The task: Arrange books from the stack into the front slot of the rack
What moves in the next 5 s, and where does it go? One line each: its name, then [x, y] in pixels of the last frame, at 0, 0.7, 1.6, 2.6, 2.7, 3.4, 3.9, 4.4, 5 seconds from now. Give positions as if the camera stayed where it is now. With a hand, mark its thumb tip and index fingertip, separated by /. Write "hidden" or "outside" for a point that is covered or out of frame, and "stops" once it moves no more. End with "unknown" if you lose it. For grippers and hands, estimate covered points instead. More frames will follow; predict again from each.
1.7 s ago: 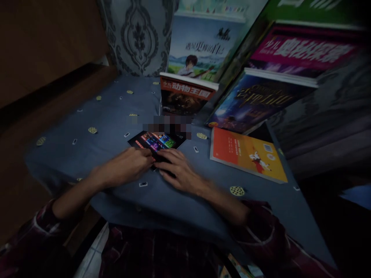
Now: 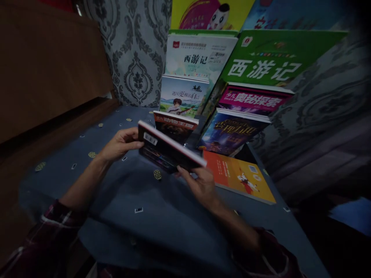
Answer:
black book with red title band (名胜典故): [168, 153] [148, 178] [151, 178] [151, 177] [151, 178] [150, 177] [151, 173] [151, 174] [147, 174]
left hand: [145, 145]/[146, 141] [147, 162]/[152, 160] [149, 163]/[154, 160] [146, 157]/[151, 159] [147, 158]/[151, 159] [165, 178]/[162, 170] [171, 182]/[166, 181] [171, 182]/[165, 182] [152, 173]/[156, 167]
right hand: [179, 168]/[173, 166] [155, 174]/[152, 169] [168, 190]/[158, 180] [134, 204]/[124, 198] [143, 209]/[132, 203] [183, 169]/[175, 166] [184, 169]/[176, 165] [185, 171]/[176, 165] [177, 177]/[169, 174]

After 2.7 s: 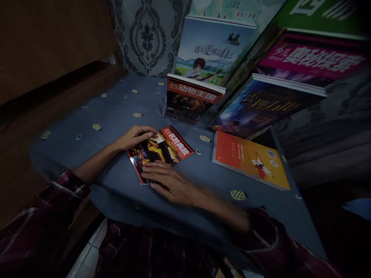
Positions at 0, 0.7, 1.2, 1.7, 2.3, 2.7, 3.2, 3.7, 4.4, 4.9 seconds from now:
black book with red title band (名胜典故): [158, 154] [157, 153] [158, 150] [158, 150] [155, 150] [156, 141] [154, 141] [155, 142] [154, 144] [154, 148]
left hand: [155, 133]/[159, 135] [173, 155]/[170, 148] [179, 159]/[173, 158] [180, 160]/[173, 160] [160, 150]/[164, 143] [157, 148]/[161, 140] [150, 168]/[158, 159] [152, 164]/[158, 164] [147, 133]/[147, 129] [151, 133]/[146, 132]
right hand: [150, 183]/[138, 176] [195, 148]/[185, 144] [196, 147]/[186, 143] [196, 149]/[187, 143] [186, 156]/[178, 152] [176, 142]/[172, 132] [165, 156]/[158, 151] [162, 160]/[155, 157] [163, 158]/[162, 150] [173, 154]/[171, 140]

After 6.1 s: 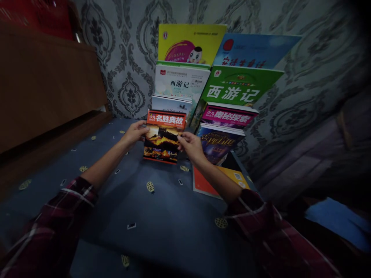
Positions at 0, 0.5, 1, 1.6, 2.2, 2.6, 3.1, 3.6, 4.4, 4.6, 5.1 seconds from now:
black book with red title band (名胜典故): [163, 137] [168, 125] [165, 136] [166, 136] [167, 136] [167, 136] [166, 136] [166, 137] [165, 137] stops
left hand: [153, 129]/[151, 126] [153, 119]/[154, 114] [151, 131]/[152, 125] [151, 131]/[153, 130] [150, 130]/[153, 131] [150, 131]/[153, 131] [151, 131]/[153, 129] [151, 130]/[152, 128] [150, 132]/[152, 127] [151, 133]/[152, 127] [151, 136]/[151, 129]
right hand: [175, 135]/[179, 137] [182, 127]/[182, 127] [179, 138]/[177, 136] [177, 144]/[179, 135] [179, 144]/[179, 135] [179, 145]/[179, 134] [178, 145]/[179, 134] [180, 143]/[179, 135] [180, 144]/[178, 137] [180, 147]/[182, 139] [227, 176]/[226, 172]

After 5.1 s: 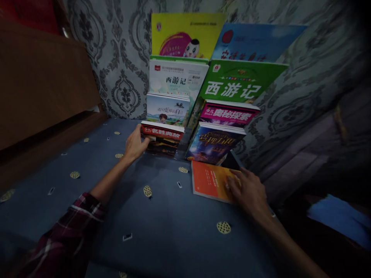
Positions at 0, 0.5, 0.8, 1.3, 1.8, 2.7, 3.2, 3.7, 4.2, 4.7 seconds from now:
orange and yellow book: [220, 183] [217, 185] [188, 194] [143, 196] [146, 195] [145, 195] [145, 194] [145, 195] [146, 194] [128, 185]
left hand: [147, 137]/[147, 129] [138, 150]/[139, 139] [148, 162]/[151, 160] [139, 164]/[143, 163] [136, 162]/[145, 161] [143, 165]/[145, 162] [143, 165]/[146, 163] [143, 176]/[146, 167] [155, 215]/[152, 192] [129, 200]/[141, 184]
right hand: [227, 176]/[227, 172] [226, 185]/[227, 178] [200, 189]/[198, 179] [152, 172]/[144, 171] [135, 180]/[134, 166] [145, 256]/[137, 215] [145, 240]/[134, 226] [148, 237]/[135, 226] [161, 200]/[153, 191] [164, 186]/[155, 182]

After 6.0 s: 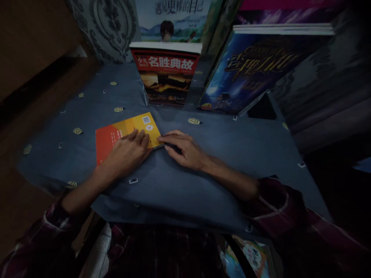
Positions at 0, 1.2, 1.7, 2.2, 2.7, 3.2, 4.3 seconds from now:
orange and yellow book: [129, 141] [127, 142] [135, 165] [150, 168] [152, 177] [148, 163] [156, 145]
left hand: [151, 147]/[149, 140] [113, 135]/[112, 127] unknown
right hand: [166, 147]/[153, 140] [147, 164]/[144, 149] [144, 188]/[144, 157] [153, 179]/[149, 156] [155, 197]/[150, 166] [191, 198]/[161, 159] [172, 136]/[175, 123]

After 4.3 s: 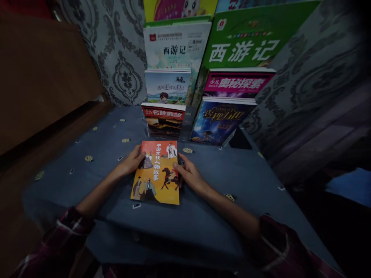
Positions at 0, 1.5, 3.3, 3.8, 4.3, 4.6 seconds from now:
orange and yellow book: [157, 171] [158, 173] [155, 172] [157, 171] [161, 161] [155, 150]
left hand: [148, 152]/[147, 148] [146, 153]/[148, 148] [144, 161]/[142, 151] [145, 157]/[146, 157] [146, 144]/[147, 143] [130, 132]/[138, 134]
right hand: [171, 163]/[173, 153] [170, 157]/[170, 147] [165, 180]/[167, 161] [165, 178]/[169, 161] [171, 168]/[169, 158] [173, 165]/[170, 157]

